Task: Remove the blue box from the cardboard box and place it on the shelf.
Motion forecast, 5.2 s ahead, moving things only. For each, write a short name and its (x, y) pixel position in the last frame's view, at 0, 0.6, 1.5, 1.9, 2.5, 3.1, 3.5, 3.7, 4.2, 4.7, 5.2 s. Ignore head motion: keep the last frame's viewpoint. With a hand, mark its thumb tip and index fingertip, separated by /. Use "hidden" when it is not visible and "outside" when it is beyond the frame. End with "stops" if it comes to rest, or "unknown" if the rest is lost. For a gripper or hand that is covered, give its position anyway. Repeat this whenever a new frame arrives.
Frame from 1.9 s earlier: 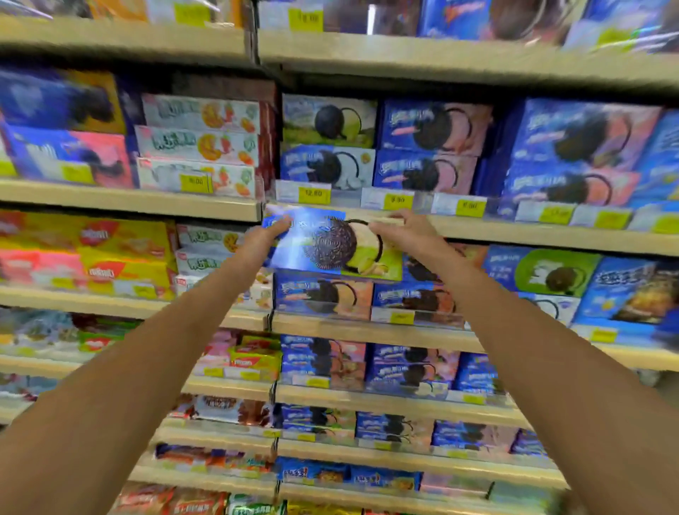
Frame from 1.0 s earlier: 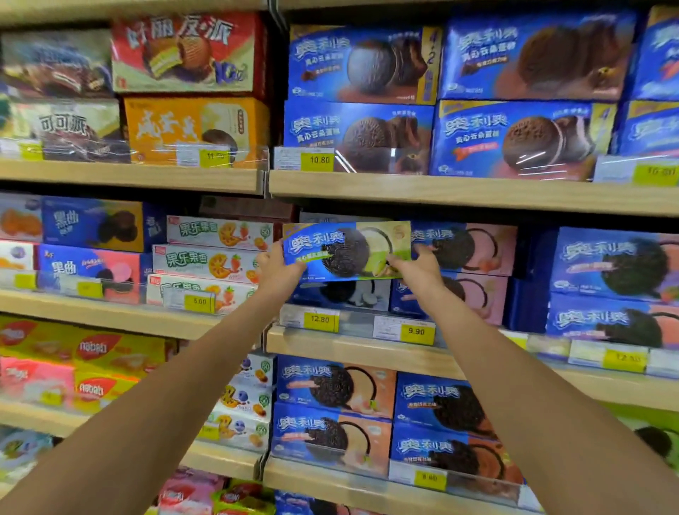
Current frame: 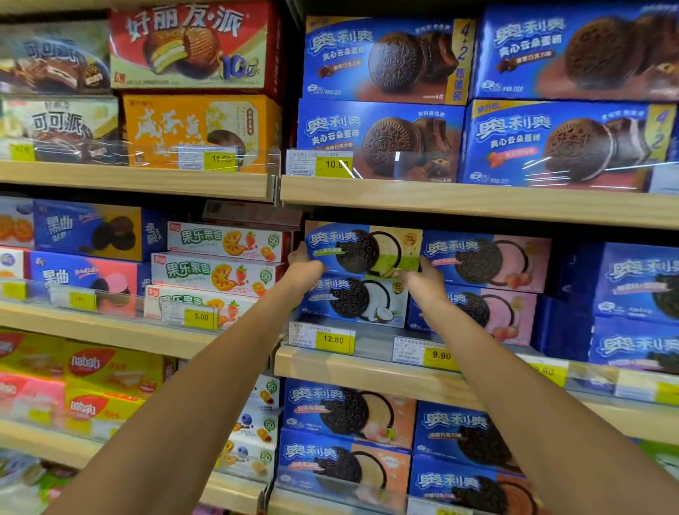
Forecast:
left hand: (322, 271)/(320, 257) (390, 301)/(392, 264) (416, 304)/(406, 272) (373, 293)/(355, 265) (376, 294)/(365, 279) (333, 511)/(339, 507) outside outside outside outside outside
right hand: (394, 271)/(401, 260) (458, 289)/(471, 268) (499, 296)/(502, 283) (481, 291)/(479, 278) (434, 296)/(437, 277) (390, 499)/outside outside outside outside outside outside

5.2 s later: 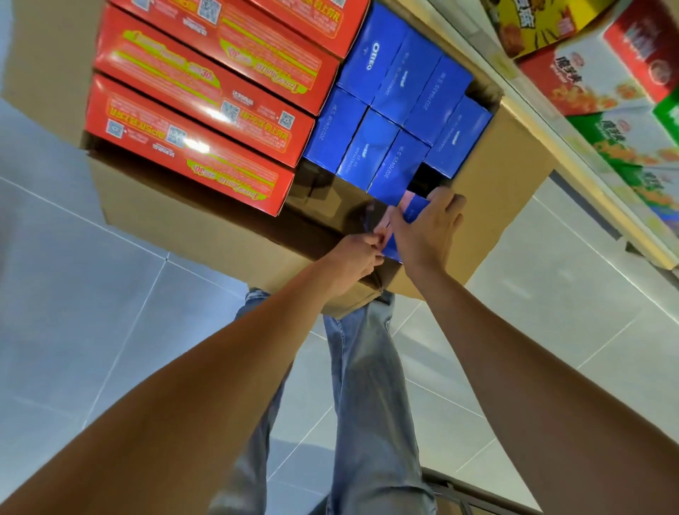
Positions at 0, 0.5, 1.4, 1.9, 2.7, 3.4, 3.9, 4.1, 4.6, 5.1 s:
blue and pink Oreo box: (403, 225) (417, 267) hidden hidden hidden hidden hidden hidden hidden hidden
left hand: (380, 256)/(391, 243) (414, 211)/(434, 157) unknown
right hand: (394, 207)/(428, 196) (460, 255)/(498, 202) unknown

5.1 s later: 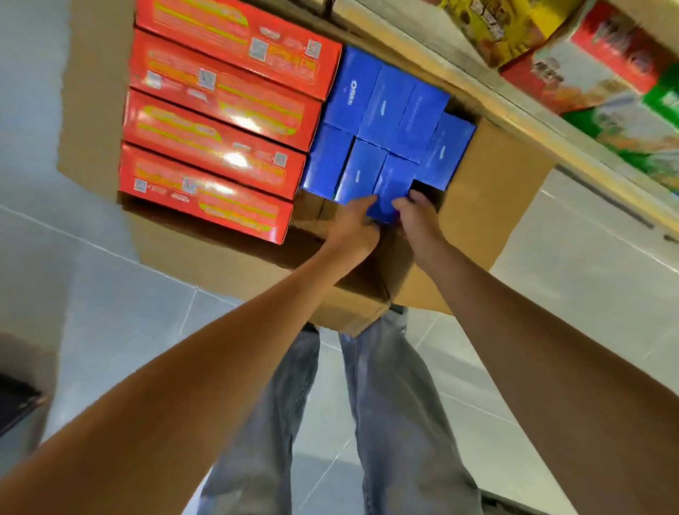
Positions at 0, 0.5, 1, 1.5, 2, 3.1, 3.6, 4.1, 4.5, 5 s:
blue and white coconut Oreo box: (392, 189) (398, 227) (395, 256) hidden hidden hidden hidden hidden hidden hidden
left hand: (369, 225)/(375, 201) (358, 247)/(374, 235) (404, 225)/(419, 147) unknown
right hand: (392, 204)/(394, 200) (385, 218)/(400, 226) (439, 263)/(436, 220) unknown

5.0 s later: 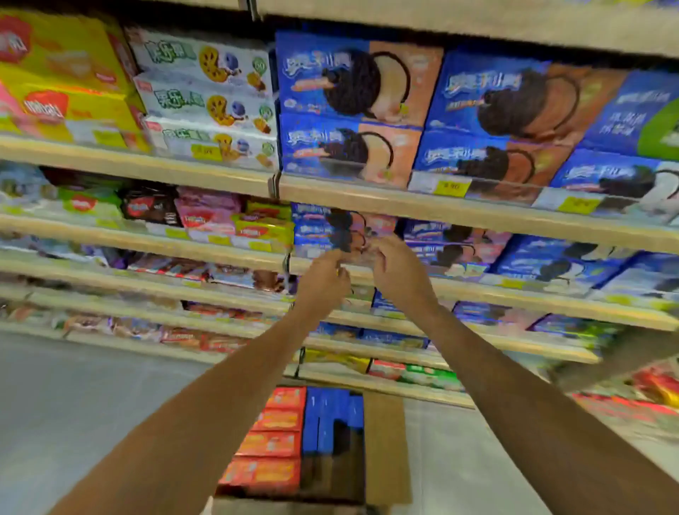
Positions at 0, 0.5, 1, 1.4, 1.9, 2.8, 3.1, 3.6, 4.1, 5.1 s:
blue and pink Oreo box: (326, 435) (326, 435) (323, 436) (336, 447) (335, 447) (332, 317) (346, 208) outside outside outside
left hand: (343, 265)/(350, 258) (319, 425)/(323, 436) (321, 460)/(320, 448) (327, 472)/(336, 469) (311, 457)/(317, 448) (335, 279)/(336, 288) (362, 168)/(336, 186) outside outside outside
right hand: (379, 252)/(373, 249) (357, 411)/(352, 413) (333, 451)/(333, 451) (332, 452)/(341, 453) (347, 447)/(351, 451) (362, 292)/(363, 290) (405, 159)/(404, 169) outside outside outside

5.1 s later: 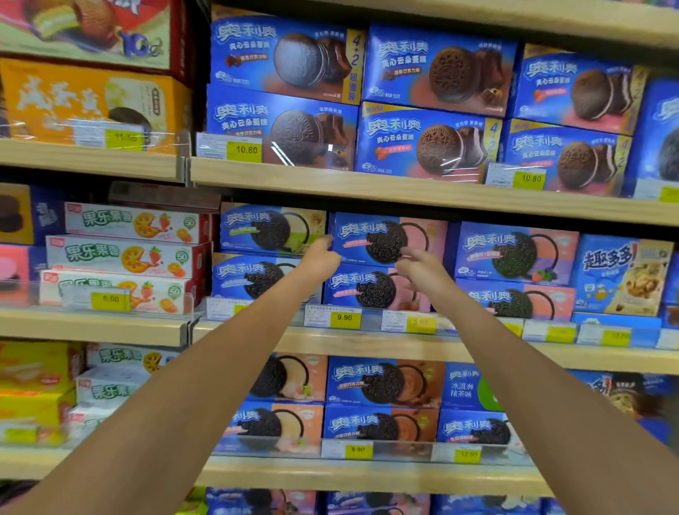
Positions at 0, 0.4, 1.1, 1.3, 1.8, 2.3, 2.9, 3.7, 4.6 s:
blue and green Oreo box: outside outside outside outside outside outside outside outside (265, 364)
left hand: (332, 263)/(335, 241) (321, 298)/(333, 294) outside outside outside outside outside outside (244, 350)/(244, 307)
right hand: (399, 266)/(395, 252) (369, 308)/(360, 305) outside outside outside outside outside outside (246, 352)/(280, 292)

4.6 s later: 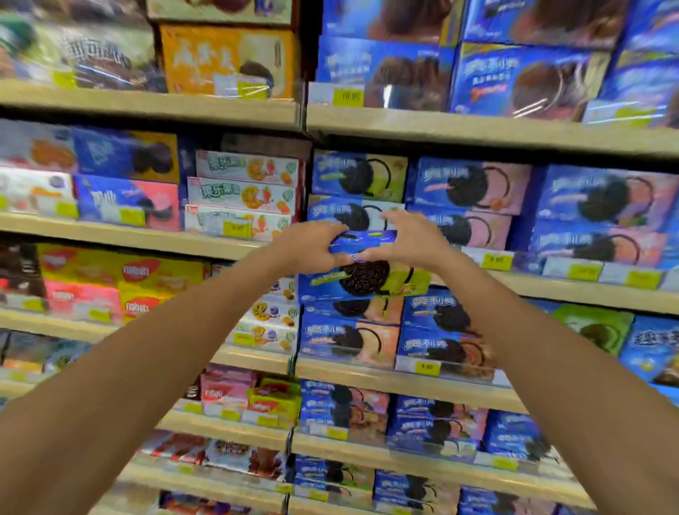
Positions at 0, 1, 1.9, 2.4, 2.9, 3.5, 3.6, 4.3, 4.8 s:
blue and green Oreo box: (366, 269) (361, 166) (359, 165) (365, 165) (365, 167) (363, 165) (363, 165) hidden hidden
left hand: (355, 253)/(350, 223) (316, 181)/(308, 167) (390, 199)/(398, 166) (407, 206)/(412, 172) (399, 205)/(403, 170) (394, 207)/(392, 177) (393, 208)/(387, 180) (335, 337)/(340, 336) outside
right hand: (357, 255)/(377, 213) (400, 175)/(421, 159) (467, 193)/(482, 171) (478, 202)/(493, 177) (445, 189)/(470, 145) (439, 190)/(460, 149) (437, 190)/(458, 156) (371, 343)/(368, 350) outside

